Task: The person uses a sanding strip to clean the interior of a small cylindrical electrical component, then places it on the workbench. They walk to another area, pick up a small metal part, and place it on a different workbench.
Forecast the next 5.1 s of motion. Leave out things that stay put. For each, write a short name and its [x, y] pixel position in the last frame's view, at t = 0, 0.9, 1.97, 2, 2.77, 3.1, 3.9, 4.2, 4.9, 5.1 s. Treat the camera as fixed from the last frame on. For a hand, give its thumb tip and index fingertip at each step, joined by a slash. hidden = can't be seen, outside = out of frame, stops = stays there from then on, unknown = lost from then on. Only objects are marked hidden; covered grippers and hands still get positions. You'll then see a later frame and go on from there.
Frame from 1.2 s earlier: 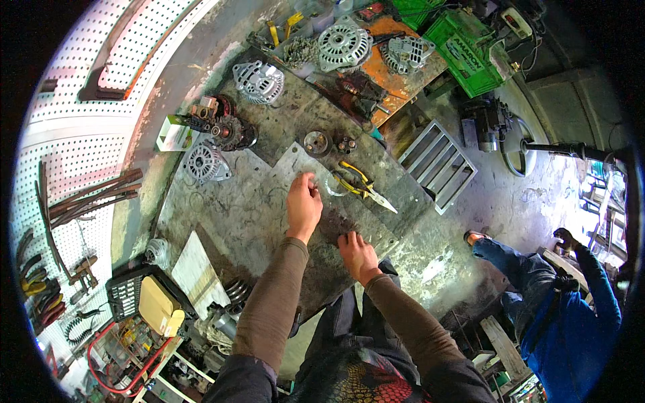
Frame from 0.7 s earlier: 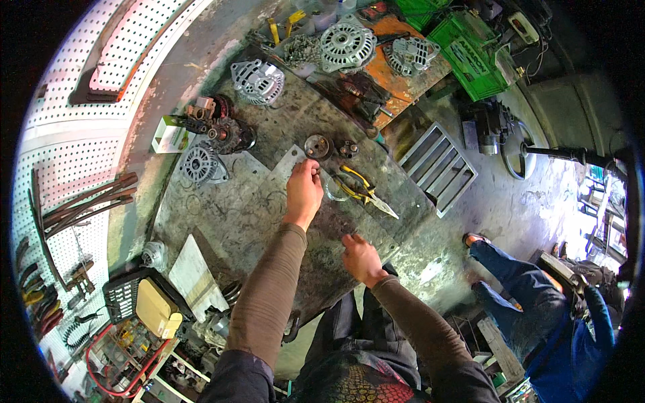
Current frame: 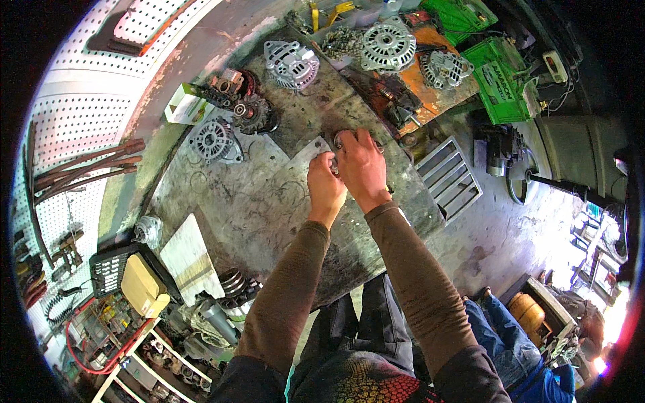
yellow-handled long-nose pliers: [386, 198] [386, 198] [264, 243] [236, 248] hidden hidden hidden hidden hidden hidden
left hand: [343, 171]/[332, 153] [314, 221]/[303, 209] [244, 302]/[235, 288] [205, 306]/[195, 294] unknown
right hand: [343, 151]/[343, 141] [391, 213]/[395, 187] [365, 331]/[354, 307] [367, 329]/[356, 306] [388, 300]/[382, 282] [391, 296]/[385, 281] [399, 303]/[363, 272] [479, 386]/[468, 355] outside outside/[440, 392]

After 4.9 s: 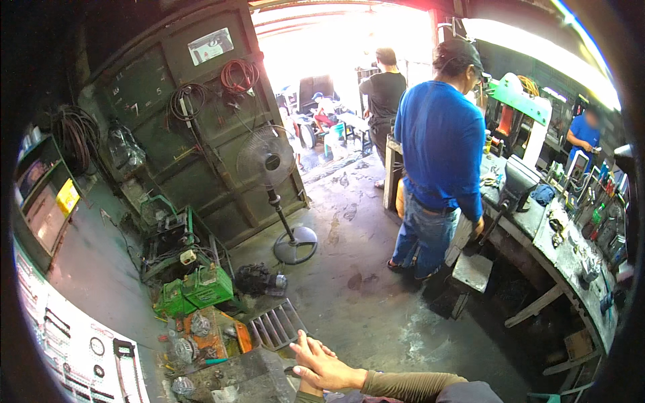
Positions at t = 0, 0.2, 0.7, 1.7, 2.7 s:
left hand: [307, 338]/[318, 343] [294, 330]/[307, 339] [292, 345]/[292, 345] [293, 267]/[294, 270] [343, 179]/[344, 183]
right hand: [298, 370]/[293, 343] [325, 375]/[318, 363] [326, 335]/[323, 325] [380, 268]/[380, 271] [384, 221]/[383, 224]

